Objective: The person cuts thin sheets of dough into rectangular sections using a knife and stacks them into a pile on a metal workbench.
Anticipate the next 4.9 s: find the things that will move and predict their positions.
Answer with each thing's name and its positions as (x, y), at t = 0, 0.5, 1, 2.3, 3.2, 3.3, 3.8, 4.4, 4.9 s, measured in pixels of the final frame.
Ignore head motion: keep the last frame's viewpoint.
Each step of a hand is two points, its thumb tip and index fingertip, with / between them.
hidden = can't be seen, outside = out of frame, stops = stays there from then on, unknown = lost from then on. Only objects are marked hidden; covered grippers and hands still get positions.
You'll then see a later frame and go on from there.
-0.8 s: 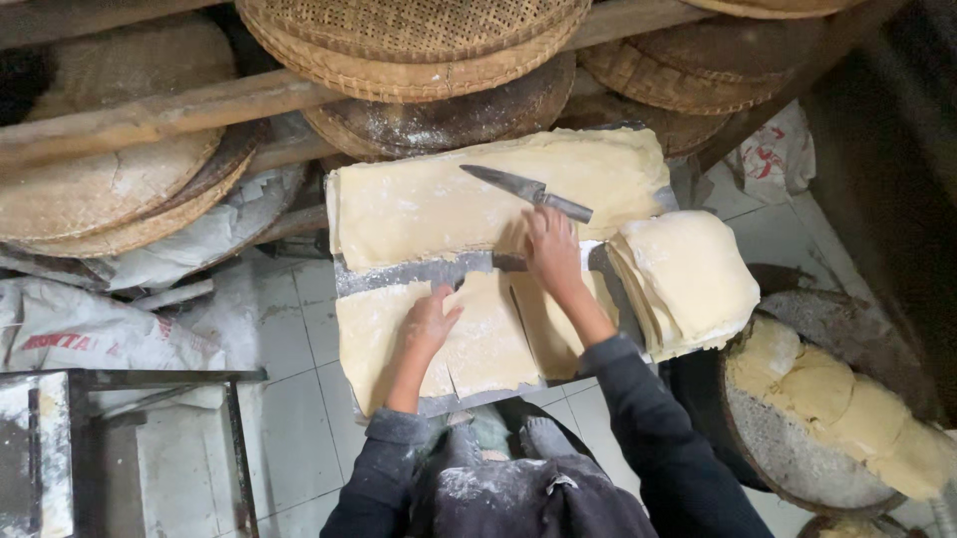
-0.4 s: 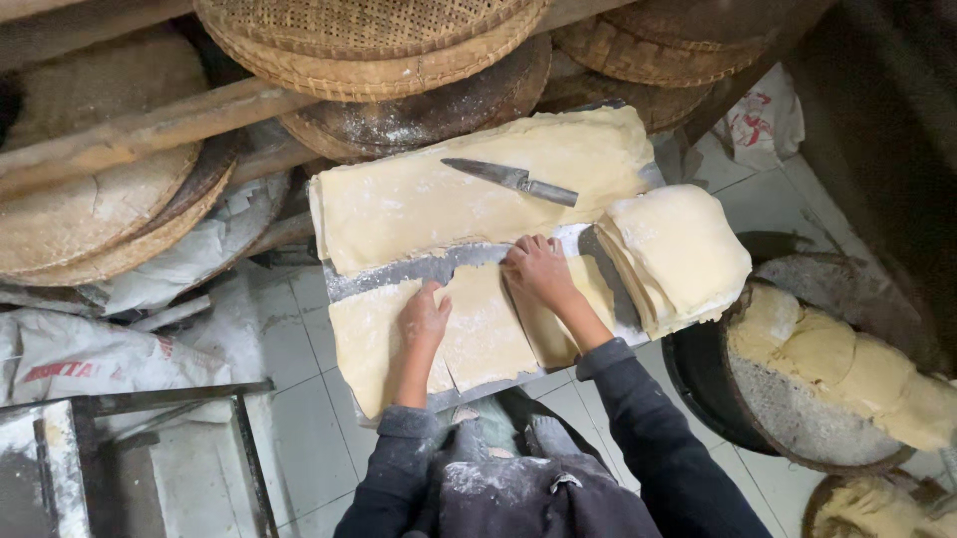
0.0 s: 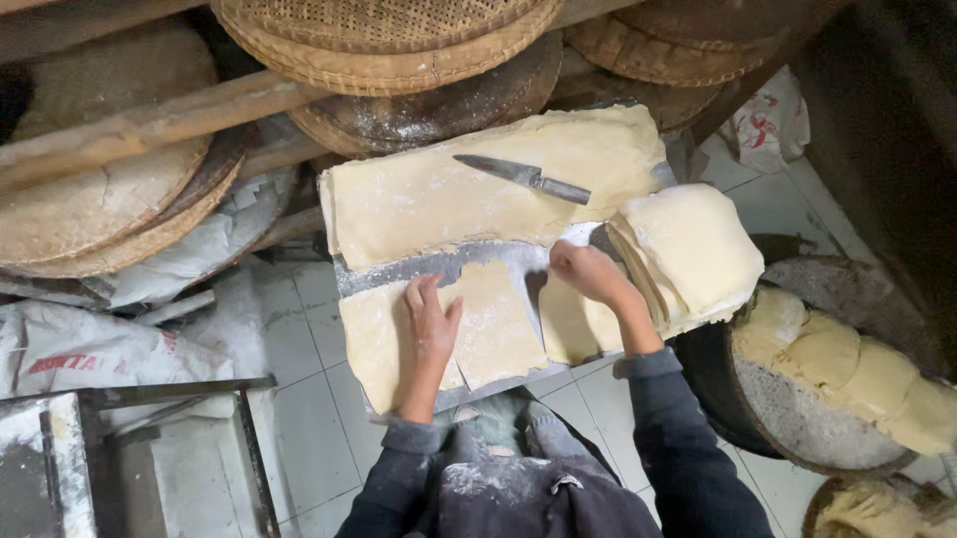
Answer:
rectangular cut dough sheet: (386, 344) (386, 344) (386, 344) (392, 345) (408, 308) (430, 288) (477, 324) (476, 326) (487, 323)
rectangular cut dough sheet: (577, 318) (516, 330) (487, 315) (475, 336) (475, 336) (475, 336) hidden hidden hidden
left hand: (462, 303)/(438, 278) (507, 361)/(501, 360) (517, 379)/(506, 350) (387, 369)/(341, 362) (377, 306)/(376, 296) (392, 300)/(392, 290) (465, 351)/(445, 350) (462, 366)/(445, 350) (464, 340)/(464, 331)
right hand: (553, 268)/(559, 265) (478, 294)/(476, 289) (435, 289)/(438, 286) (454, 354)/(454, 313) (472, 285)/(437, 275) (494, 276)/(479, 250) (521, 336)/(535, 312) (503, 322)/(533, 303) (504, 331)/(524, 319)

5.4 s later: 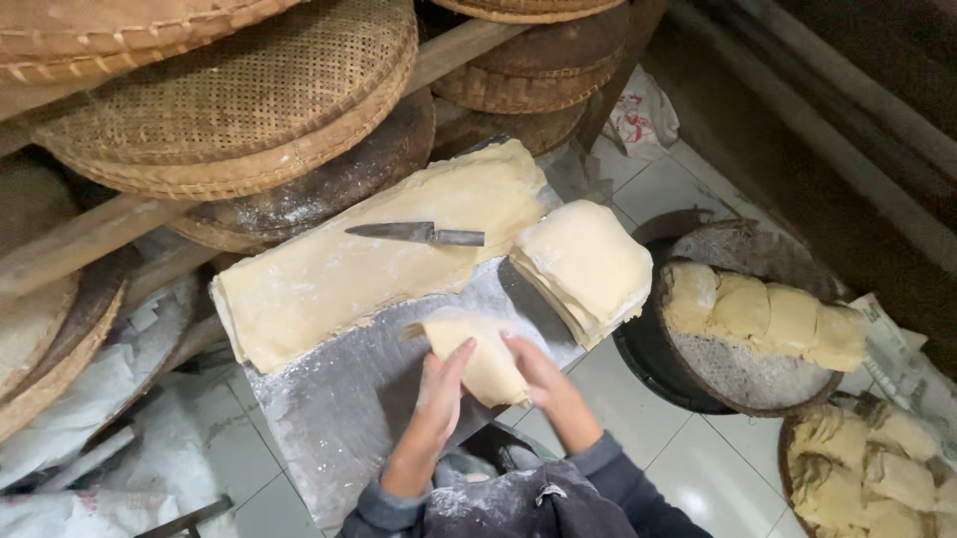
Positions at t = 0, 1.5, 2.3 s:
rectangular cut dough sheet: (478, 353) (581, 259) (584, 253)
left hand: (468, 346)/(470, 329) (579, 313)/(566, 306) (602, 289)/(584, 291)
right hand: (503, 337)/(479, 336) (619, 242)/(644, 242) (620, 242)/(641, 255)

